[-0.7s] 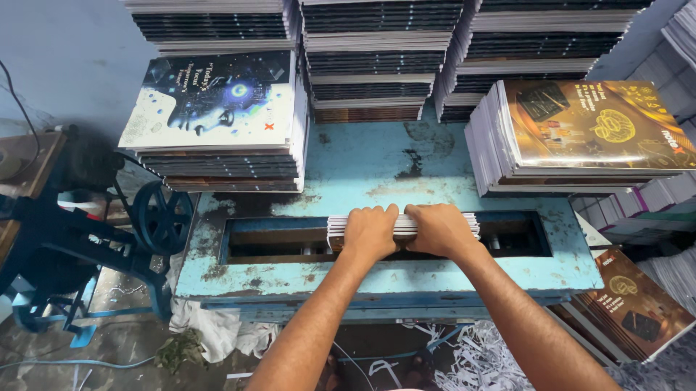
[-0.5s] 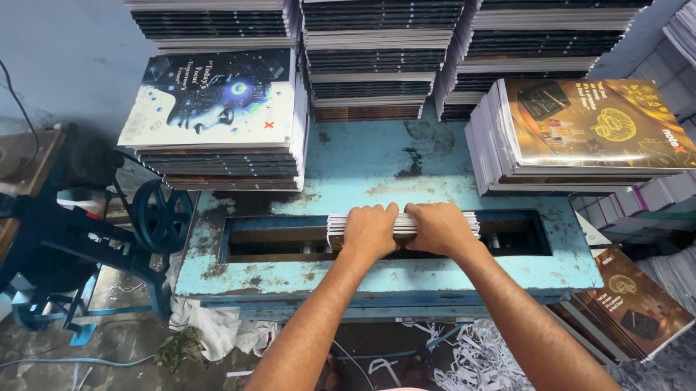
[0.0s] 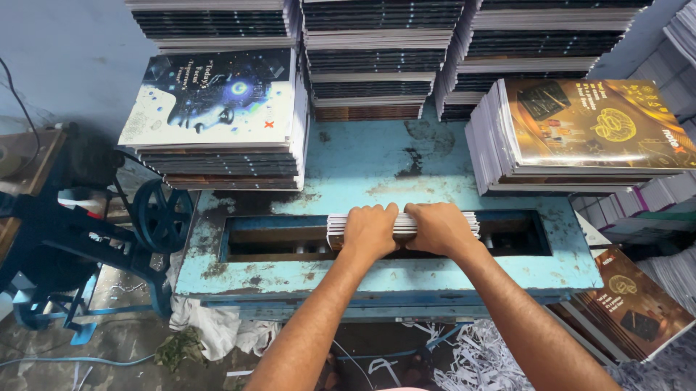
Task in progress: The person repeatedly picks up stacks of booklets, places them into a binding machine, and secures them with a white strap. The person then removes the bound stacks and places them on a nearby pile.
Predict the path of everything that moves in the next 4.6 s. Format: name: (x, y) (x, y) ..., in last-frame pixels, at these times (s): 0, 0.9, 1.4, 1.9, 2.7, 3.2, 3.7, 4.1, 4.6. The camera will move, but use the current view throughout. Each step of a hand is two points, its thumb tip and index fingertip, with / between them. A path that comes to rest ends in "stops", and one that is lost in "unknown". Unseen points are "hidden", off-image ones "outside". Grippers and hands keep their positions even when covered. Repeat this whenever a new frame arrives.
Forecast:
left hand: (391, 239)/(389, 219) (394, 244)/(388, 219) (394, 248)/(390, 216) (373, 249)/(352, 220) (371, 249)/(354, 214) (402, 251)/(392, 215) (399, 246)/(390, 222) stops
right hand: (411, 245)/(414, 220) (419, 247)/(426, 220) (420, 245)/(433, 217) stops

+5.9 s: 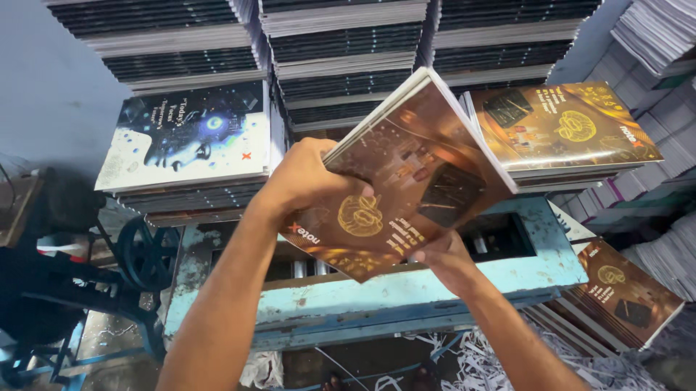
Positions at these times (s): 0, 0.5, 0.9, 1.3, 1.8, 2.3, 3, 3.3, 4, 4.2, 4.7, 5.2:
stack of brown and gold booklets: (400, 179) (447, 171) (568, 92) (570, 109) (565, 104) (556, 111) (490, 114) stops
stack of blue and white booklets: (188, 136) (188, 136) (188, 136) (188, 136) (188, 136) (188, 136) (188, 136) (187, 133) (198, 130) (214, 140) (251, 151) (289, 159)
left hand: (362, 198)/(360, 173) (393, 140)/(380, 126) (370, 136)/(356, 121) (373, 170)/(361, 157) (370, 185)/(360, 172) (330, 209)/(323, 201) (83, 190)/(97, 190) (114, 181)/(101, 169) (109, 168)/(114, 180) (133, 184)/(138, 190) (217, 206)/(224, 206) (173, 199)/(143, 146)
right hand: (416, 253)/(408, 220) (478, 205)/(455, 198) (586, 130)/(578, 111) (584, 124)/(579, 117) (577, 114)/(571, 113) (598, 105)/(587, 152) (310, 135)/(315, 146) (256, 145)/(266, 153) (273, 140)/(273, 144) (290, 132)/(286, 139) (292, 147)/(286, 151) (313, 163)/(312, 157)

